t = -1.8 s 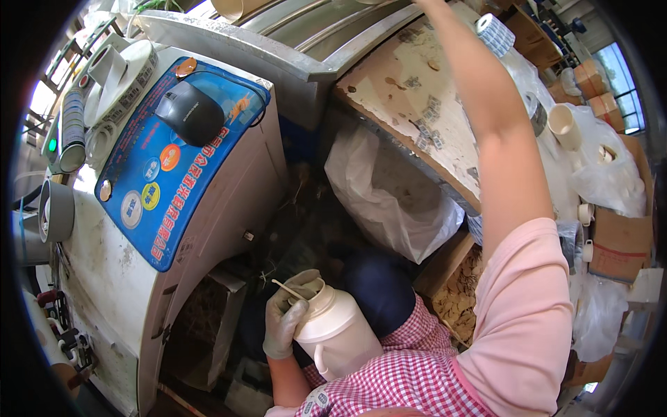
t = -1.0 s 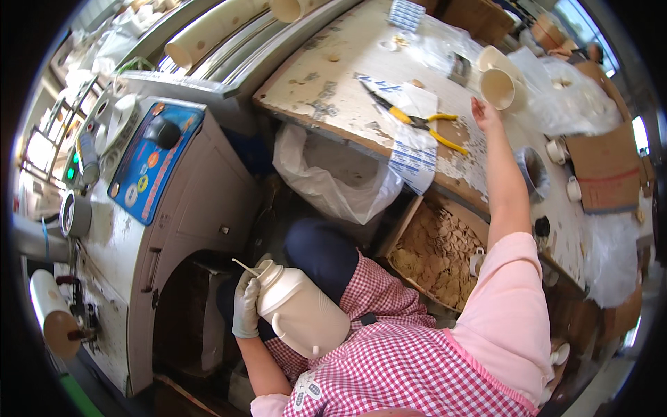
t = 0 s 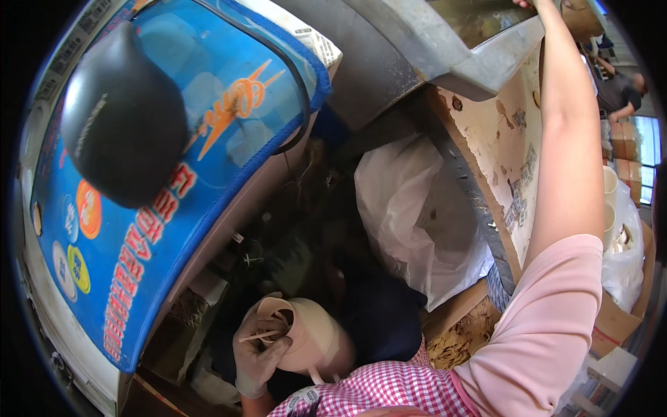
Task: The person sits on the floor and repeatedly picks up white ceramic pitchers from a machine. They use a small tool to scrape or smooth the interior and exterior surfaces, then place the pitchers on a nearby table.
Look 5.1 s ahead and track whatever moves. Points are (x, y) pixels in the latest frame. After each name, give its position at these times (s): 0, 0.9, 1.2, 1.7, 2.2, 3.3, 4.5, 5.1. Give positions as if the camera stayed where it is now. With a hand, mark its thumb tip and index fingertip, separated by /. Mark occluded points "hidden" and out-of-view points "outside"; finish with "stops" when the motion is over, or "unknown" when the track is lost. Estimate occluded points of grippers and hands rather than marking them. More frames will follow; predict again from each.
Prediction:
cream pitcher with handle: (310, 339) (299, 374) outside outside outside outside outside outside
cream pitcher with handle: hidden (614, 156) (603, 238) (595, 230) stops
yellow-handled trimming knife: (539, 202) (539, 202) (539, 202) (541, 182) (528, 262) outside (555, 196) (556, 254)
left hand: (291, 340)/(282, 325) (251, 378)/(243, 359) outside outside outside outside outside outside
right hand: outside (584, 155)/(586, 148) (583, 219)/(576, 206) (540, 187)/(542, 173) (540, 221)/(523, 198) outside (560, 190)/(560, 186) unknown

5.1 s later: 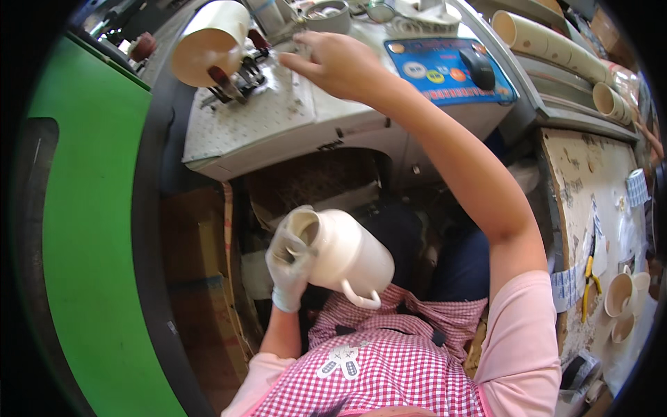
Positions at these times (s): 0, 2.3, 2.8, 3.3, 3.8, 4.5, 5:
cream pitcher with handle: (344, 253) (331, 244) (345, 254) (362, 268) (356, 279) (413, 295) (407, 261)
translucent white ring: hidden hidden hidden (464, 248) (365, 287) hidden hidden
left hand: (312, 248)/(306, 230) (271, 201)/(283, 186) (298, 238)/(280, 197) (371, 293)/(344, 237) (376, 311)/(362, 268) (341, 288)/(345, 265) (382, 302)/(370, 270)
right hand: (282, 63)/(308, 45) (579, 83)/(577, 86) (514, 244)/(515, 244) (464, 268)/(462, 238) (368, 304)/(364, 289) (479, 286)/(471, 276) (510, 321)/(515, 320)

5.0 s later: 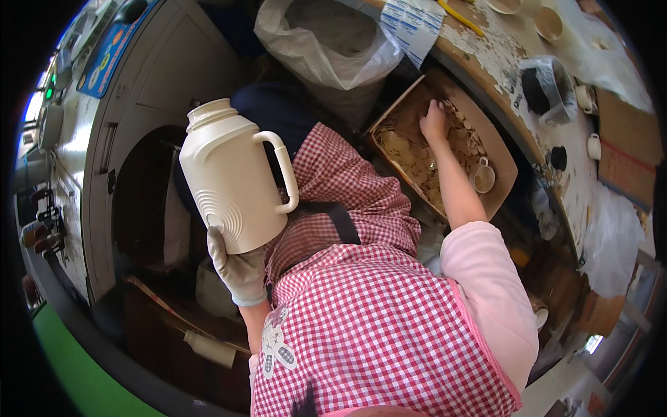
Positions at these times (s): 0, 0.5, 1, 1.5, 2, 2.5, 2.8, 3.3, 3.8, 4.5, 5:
cream pitcher with handle: (233, 179) (224, 177) (239, 170) (242, 174) (222, 179) (209, 177) (206, 179) (208, 179) (214, 180) (212, 172) (220, 157)
yellow-handled trimming knife: outside outside outside outside outside outside outside (222, 171) (237, 180) (257, 153) (275, 129)
round tan disc: hidden (346, 123) (243, 198) (259, 201) (231, 205) (214, 196) (199, 200) (196, 188) (200, 189) (215, 186) (206, 196)
left hand: (248, 232)/(224, 218) (218, 223)/(223, 197) (245, 215)/(242, 196) (250, 210)/(242, 192) (243, 222)/(227, 207) (217, 196)/(207, 185) (193, 210)/(199, 194) (190, 215)/(197, 188) (199, 215)/(203, 192) (210, 210)/(217, 192) (189, 217)/(199, 198)
right hand: (426, 112)/(430, 107) (354, 116)/(348, 117) (244, 192)/(252, 191) (260, 195)/(284, 192) (236, 207)/(254, 171) outside outside (212, 180)/(201, 175) (235, 198)/(201, 189) (236, 156)/(215, 135) (216, 107)/(235, 75)

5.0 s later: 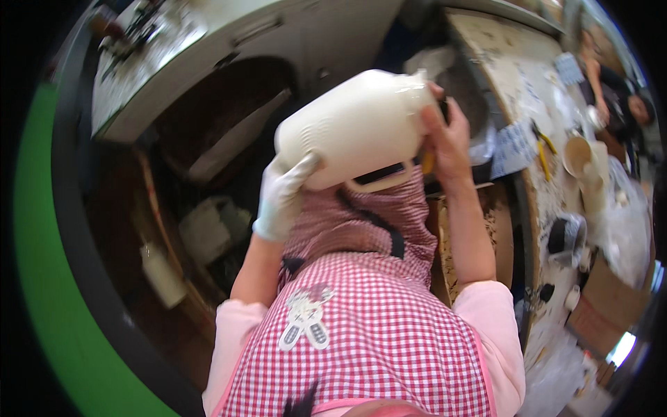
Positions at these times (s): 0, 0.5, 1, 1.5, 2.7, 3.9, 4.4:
cream pitcher with handle: (354, 130) (288, 100) hidden (99, 37) hidden (104, 21) (104, 21)
cream pitcher with handle: (162, 276) (162, 276) (162, 276) (162, 276) (151, 271) (269, 163) (285, 176)
yellow-handled trimming knife: (429, 151) (491, 114) (519, 97) (519, 97) (519, 97) (520, 82) (331, 163)
round tan disc: (322, 147) (302, 148) hidden hidden hidden hidden hidden
left hand: (301, 150)/(311, 144) (241, 141)/(232, 121) unknown
right hand: (423, 107)/(419, 92) (493, 64)/(489, 64) (458, 70)/(460, 56) (393, 122)/(391, 108) (383, 127)/(380, 114) (512, 84)/(516, 84) (351, 180)/(351, 159)

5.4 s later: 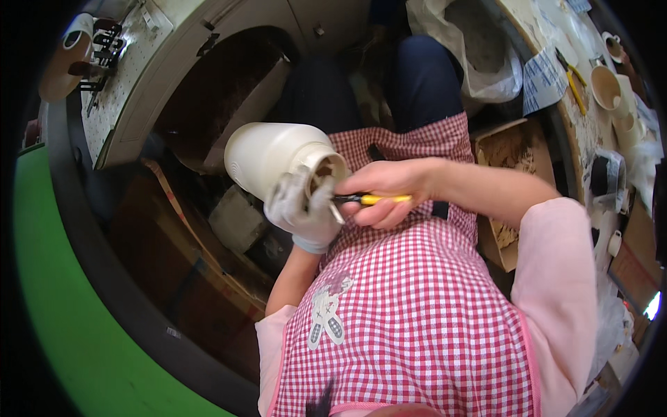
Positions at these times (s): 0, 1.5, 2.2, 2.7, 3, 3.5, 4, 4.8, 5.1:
cream pitcher with handle: (67, 65) (67, 65) (67, 65) (67, 65) (67, 65) (67, 65) (67, 65) hidden outside
cream pitcher with handle: (281, 162) (271, 120) (309, 124) (309, 122) (350, 95) (380, 76) (397, 119) (391, 142) (397, 146)
yellow-handled trimming knife: (370, 199) (553, 35) stops
translucent white ring: hidden (466, 44) (335, 135) hidden hidden hidden hidden hidden hidden
left hand: (333, 187)/(329, 180) (259, 143)/(224, 117) (368, 165)/(297, 99) (358, 177)/(284, 105) (350, 137)/(277, 74) (309, 119)/(332, 100) (348, 155)/(365, 120) (341, 165)/(358, 136) (352, 161)/(364, 136)
right hand: (334, 183)/(354, 210) (456, 42)/(459, 42) (356, 158)/(338, 142) (356, 176)/(357, 167) (325, 140)/(346, 128) (449, 25)/(443, 26) (108, 22)/outside unknown

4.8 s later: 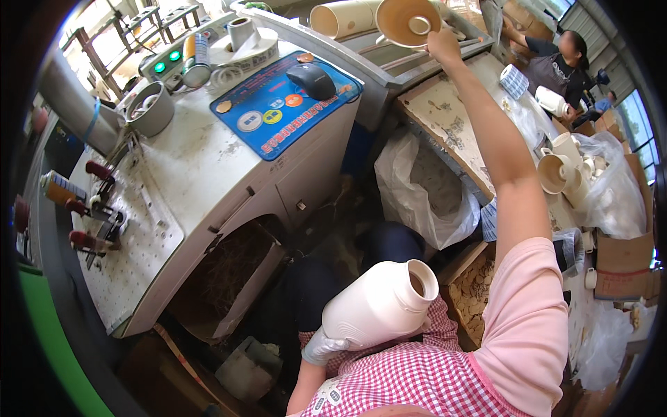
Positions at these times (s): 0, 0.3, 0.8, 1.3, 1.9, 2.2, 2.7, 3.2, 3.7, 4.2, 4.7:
cream pitcher with handle: (409, 21) (384, 43) hidden hidden hidden hidden hidden hidden hidden hidden hidden
cream pitcher with handle: (377, 305) (383, 300) (384, 305) (380, 302) (344, 292) (354, 299) (360, 306) (361, 302) (362, 303) (356, 301) (354, 299)
round tan disc: hidden hidden hidden hidden hidden hidden (471, 266) (380, 323) (379, 325) (365, 323) (346, 320)
left hand: (346, 344)/(352, 312) (355, 339)/(356, 310) (356, 342)/(358, 317) (349, 339)/(348, 313) (342, 342)/(324, 322) (331, 339)/(337, 318) (349, 334)/(348, 312) (369, 332)/(361, 312) (372, 330)/(359, 313) (357, 332)/(347, 314) (353, 323)/(340, 305)
right hand: (425, 31)/(426, 37) (406, 39)/(414, 42) (413, 25)/(414, 25) unknown

